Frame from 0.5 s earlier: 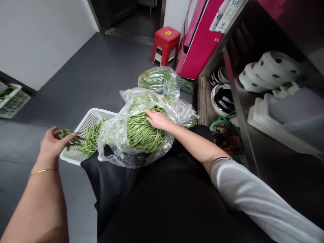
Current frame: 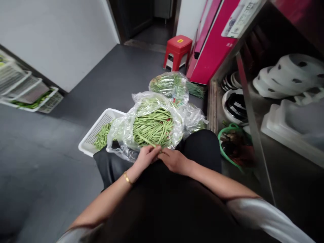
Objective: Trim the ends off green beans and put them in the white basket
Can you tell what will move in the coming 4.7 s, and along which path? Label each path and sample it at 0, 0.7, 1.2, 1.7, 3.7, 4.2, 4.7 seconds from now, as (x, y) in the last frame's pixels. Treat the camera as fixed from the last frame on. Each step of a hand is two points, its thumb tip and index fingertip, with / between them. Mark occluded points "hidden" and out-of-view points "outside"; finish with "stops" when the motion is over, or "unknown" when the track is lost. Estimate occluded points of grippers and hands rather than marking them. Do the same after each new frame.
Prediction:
bunch of green bean pieces: hidden hidden hidden hidden (149, 149) (151, 153) (154, 157)
long green bean: (147, 140) (148, 143) (166, 143) (163, 151) hidden hidden hidden
long green bean: hidden hidden hidden hidden hidden (156, 147) (161, 151)
left hand: (161, 150)/(161, 153) (164, 148)/(164, 148) (162, 151)/(164, 160) (162, 149)/(162, 152) (153, 147)/(153, 146) (158, 146)/(157, 147) (162, 157)/(158, 159)
right hand: (164, 156)/(160, 156) (180, 129)/(177, 140) (173, 129)/(171, 133) (165, 155)/(165, 156) unknown

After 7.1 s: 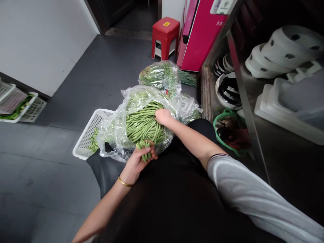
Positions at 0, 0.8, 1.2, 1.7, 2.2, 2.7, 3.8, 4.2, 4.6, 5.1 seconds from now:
long green bean: hidden (143, 138) (160, 136) (158, 143) (158, 145) (153, 151) hidden hidden hidden hidden
left hand: (150, 149)/(152, 145) (152, 142)/(152, 142) (156, 155)/(158, 154) (156, 149)/(156, 152) (147, 141)/(147, 146) (154, 144)/(151, 145) (149, 151)/(151, 148) (154, 146)/(152, 146) (155, 144)/(153, 143) (155, 146)/(151, 145)
right hand: (155, 117)/(157, 115) (159, 147)/(160, 153) (162, 146)/(164, 148) (165, 128)/(166, 131) (160, 143)/(162, 144) (151, 152)/(157, 154) (154, 117)/(154, 113) (153, 128)/(152, 127) (160, 153)/(162, 153) (157, 157)/(162, 156)

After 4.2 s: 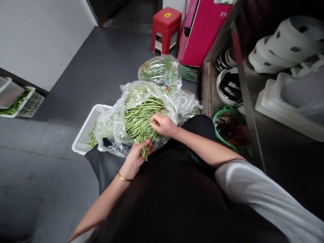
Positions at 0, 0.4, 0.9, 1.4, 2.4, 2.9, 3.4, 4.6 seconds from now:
bunch of green bean pieces: (143, 147) (145, 146) (144, 147) (146, 148) (150, 155) (52, 141) hidden hidden
long green bean: hidden (156, 134) (155, 136) (158, 132) (155, 145) hidden hidden hidden
left hand: (152, 142)/(151, 141) (153, 140)/(151, 138) (153, 142)/(149, 141) (155, 146)/(152, 144) (160, 154)/(157, 151) (74, 132)/(66, 137) unknown
right hand: (151, 123)/(150, 123) (158, 149)/(160, 149) (155, 152)/(160, 152) (152, 140)/(155, 142) (157, 148)/(162, 151) (156, 125)/(158, 125) (153, 125)/(157, 126) (157, 130)/(162, 132)

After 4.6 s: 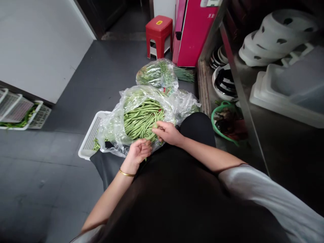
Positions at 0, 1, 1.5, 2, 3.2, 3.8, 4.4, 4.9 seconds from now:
bunch of green bean pieces: hidden (140, 148) (141, 145) (141, 146) (141, 149) (144, 152) (143, 147) (148, 146)
left hand: (146, 141)/(143, 145) (141, 135)/(145, 138) (143, 135)/(145, 134) (147, 138)/(149, 138) (142, 135)/(144, 142) (157, 148)/(156, 148) (152, 144)/(148, 145) (153, 135)/(150, 140)
right hand: (153, 128)/(159, 130) (152, 128)/(154, 126) (146, 125)/(145, 124) (159, 141)/(162, 144) (152, 143)/(151, 145) (155, 145)/(160, 148) (137, 128)/(134, 124) (152, 151)/(152, 147)

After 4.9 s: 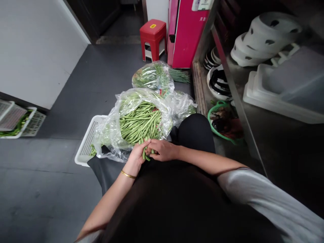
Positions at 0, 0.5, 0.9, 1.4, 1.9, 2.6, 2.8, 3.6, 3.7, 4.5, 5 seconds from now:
bunch of green bean pieces: (145, 150) (144, 151) (146, 157) (135, 151) (142, 155) (147, 156) (142, 160) (133, 152) (139, 155) (140, 151) (145, 154)
long green bean: hidden (151, 146) (149, 134) (143, 137) (151, 144) (153, 148) (152, 151) hidden hidden hidden hidden
long green bean: hidden hidden hidden hidden hidden hidden hidden hidden hidden (140, 137) (152, 143)
left hand: (150, 139)/(148, 144) (149, 142)/(149, 144) (154, 151)/(153, 151) (140, 141)/(138, 147) (153, 149)/(147, 150) (155, 156)/(150, 158) (154, 159)/(149, 161) (137, 141)/(139, 147) (139, 142)/(140, 146) (142, 139)/(143, 143) (154, 151)/(149, 155)
right hand: (150, 155)/(150, 151) (155, 158)/(161, 158) (149, 141)/(153, 144) (145, 151)/(153, 149) (153, 149)/(155, 149) (156, 146)/(162, 149) (156, 143)/(163, 151) (147, 143)/(150, 143) (145, 151)/(148, 150) (147, 143)/(149, 144) (155, 131)/(154, 135)

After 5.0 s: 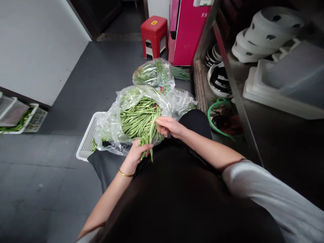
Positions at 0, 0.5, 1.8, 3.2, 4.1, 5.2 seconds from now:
bunch of green bean pieces: (144, 147) (141, 147) (136, 143) (131, 145) (142, 148) (55, 138)
long green bean: (151, 137) (149, 148) hidden hidden hidden hidden
long green bean: hidden hidden (142, 115) (146, 146) (150, 147) hidden
left hand: (153, 145)/(148, 148) (145, 137)/(144, 140) (142, 138)/(142, 136) (135, 138)/(134, 137) (151, 144)/(145, 140) (69, 130)/(74, 130)
right hand: (154, 124)/(153, 129) (147, 148)/(147, 147) (150, 120)/(153, 119) (147, 138)/(147, 139) (146, 153)/(158, 151) (152, 114)/(153, 111)

